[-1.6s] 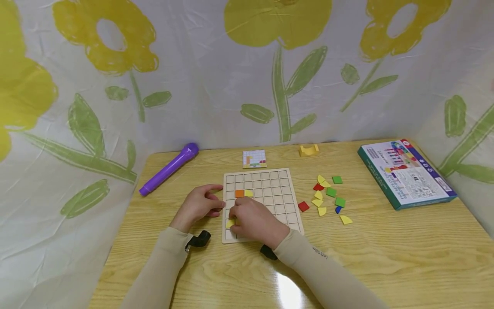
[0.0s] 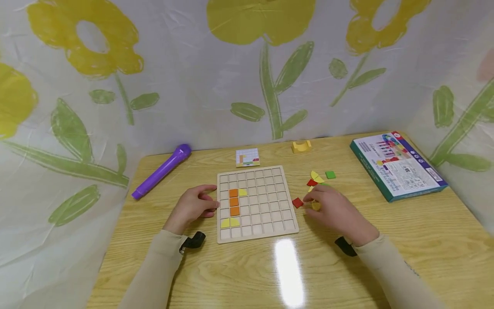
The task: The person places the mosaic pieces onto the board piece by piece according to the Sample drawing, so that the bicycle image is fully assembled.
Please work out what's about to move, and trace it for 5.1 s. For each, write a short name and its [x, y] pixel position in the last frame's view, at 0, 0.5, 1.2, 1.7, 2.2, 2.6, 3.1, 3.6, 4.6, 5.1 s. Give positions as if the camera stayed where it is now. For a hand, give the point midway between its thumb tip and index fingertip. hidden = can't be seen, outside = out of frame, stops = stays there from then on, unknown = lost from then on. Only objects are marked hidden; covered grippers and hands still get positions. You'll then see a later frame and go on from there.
yellow quarter-circle tile: [316, 206] [316, 207] [311, 207] [267, 210] [237, 227] [234, 231] stops
right hand: [297, 206] [309, 207] [303, 209] [259, 212] [231, 228] [229, 231] [230, 231] [229, 231] [250, 215] [300, 203]

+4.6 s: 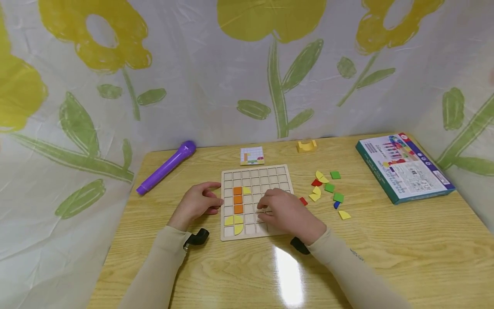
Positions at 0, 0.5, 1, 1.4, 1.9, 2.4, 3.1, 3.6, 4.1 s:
yellow quarter-circle tile: [319, 174] [319, 174] [319, 174] [319, 174] [319, 172] [318, 173] [258, 200] [228, 230] [229, 230]
right hand: [254, 213] [305, 202] [327, 204] [320, 192] [311, 174] [309, 174] [251, 200] [224, 230] [225, 231]

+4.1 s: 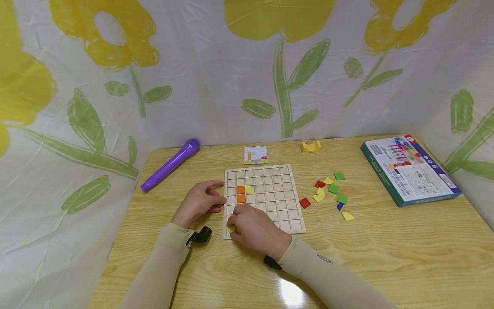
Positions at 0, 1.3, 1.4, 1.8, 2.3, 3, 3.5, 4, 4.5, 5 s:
green square tile: [333, 189] [333, 189] [333, 189] [333, 188] [333, 188] [332, 188] [331, 189] [280, 196] [256, 213] [252, 217]
right hand: [227, 230] [250, 214] [258, 211] [302, 196] [324, 188] [325, 190] [323, 190] [276, 197] [251, 214] [248, 216]

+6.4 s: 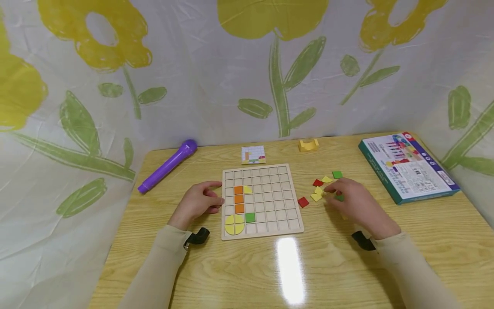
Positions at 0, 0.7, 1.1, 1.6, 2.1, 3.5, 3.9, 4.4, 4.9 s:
green square tile: [340, 197] [340, 197] [339, 196] [316, 192] [267, 205] [260, 216] stops
right hand: [318, 196] [332, 197] [332, 197] [309, 192] [262, 205] [255, 215] [257, 211] [306, 182] [329, 173]

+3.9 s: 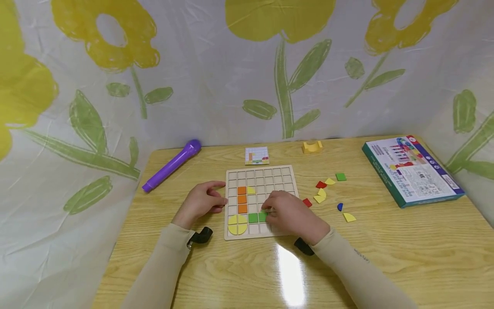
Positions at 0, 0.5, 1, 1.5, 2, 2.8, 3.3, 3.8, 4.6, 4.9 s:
green square tile: [340, 177] [341, 177] [341, 176] [339, 178] [339, 179] [285, 204] [275, 215] stops
right hand: [260, 212] [309, 183] [332, 175] [332, 179] [331, 179] [281, 204] [269, 214] stops

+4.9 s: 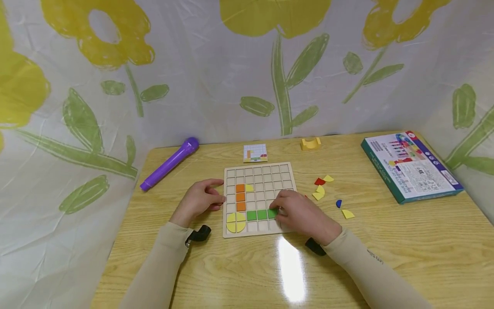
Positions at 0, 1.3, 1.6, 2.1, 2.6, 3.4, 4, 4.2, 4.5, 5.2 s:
red tile: [320, 181] [320, 181] [320, 181] [319, 182] [323, 185] [323, 184] [322, 186] [322, 185] [312, 184] [282, 201]
right hand: [267, 212] [327, 178] [314, 179] [310, 183] [315, 185] [313, 184] [314, 186] [315, 185] [305, 185] [276, 203]

